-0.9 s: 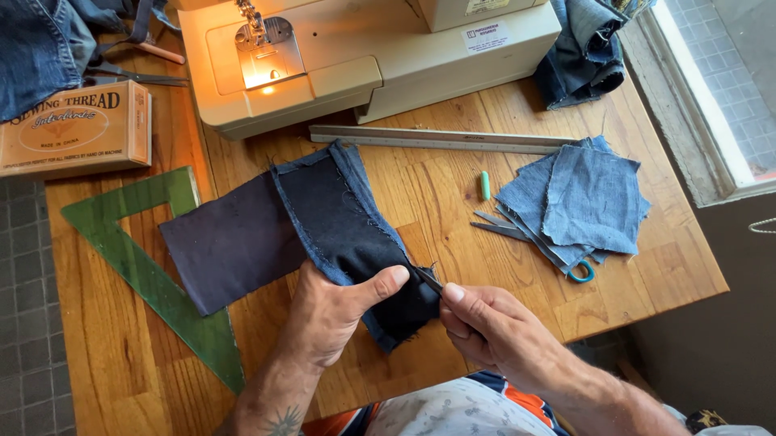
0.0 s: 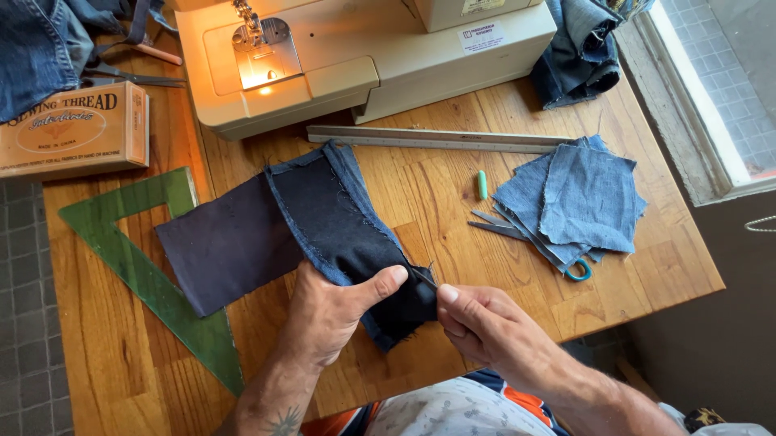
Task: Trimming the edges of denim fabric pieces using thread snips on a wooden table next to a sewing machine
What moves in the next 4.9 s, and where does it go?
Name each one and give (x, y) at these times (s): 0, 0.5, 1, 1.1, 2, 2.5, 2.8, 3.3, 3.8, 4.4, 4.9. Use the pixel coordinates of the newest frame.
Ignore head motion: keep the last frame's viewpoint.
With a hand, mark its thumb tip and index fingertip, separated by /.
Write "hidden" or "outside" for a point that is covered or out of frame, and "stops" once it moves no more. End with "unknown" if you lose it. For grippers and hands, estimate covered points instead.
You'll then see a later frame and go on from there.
denim piece with black lining: (346, 240) (345, 237) (346, 238) (345, 238) (351, 243) (356, 245) (351, 237) (347, 235) (349, 232) (363, 243) (345, 231)
blue thread snips: (426, 280) (423, 277) (424, 275) (428, 275) (447, 251) (460, 253) (468, 269) (434, 274) (429, 273) (439, 256) (401, 201)
left hand: (401, 271)/(383, 258) (402, 271)/(379, 260) (402, 269)/(382, 256) (401, 269)/(383, 255) (412, 274)/(386, 248) (416, 277)/(413, 258) (404, 268)/(384, 248) (404, 266)/(385, 259) (406, 269)/(385, 259) (421, 274)/(400, 242) (388, 247)/(373, 219)
right hand: (444, 288)/(466, 330) (436, 286)/(465, 321) (439, 285)/(468, 322) (444, 283)/(472, 324) (419, 270)/(428, 278) (431, 261)/(436, 275) (456, 291)/(457, 275) (436, 292)/(446, 260) (435, 291)/(444, 257) (428, 272)/(431, 273) (395, 218)/(397, 225)

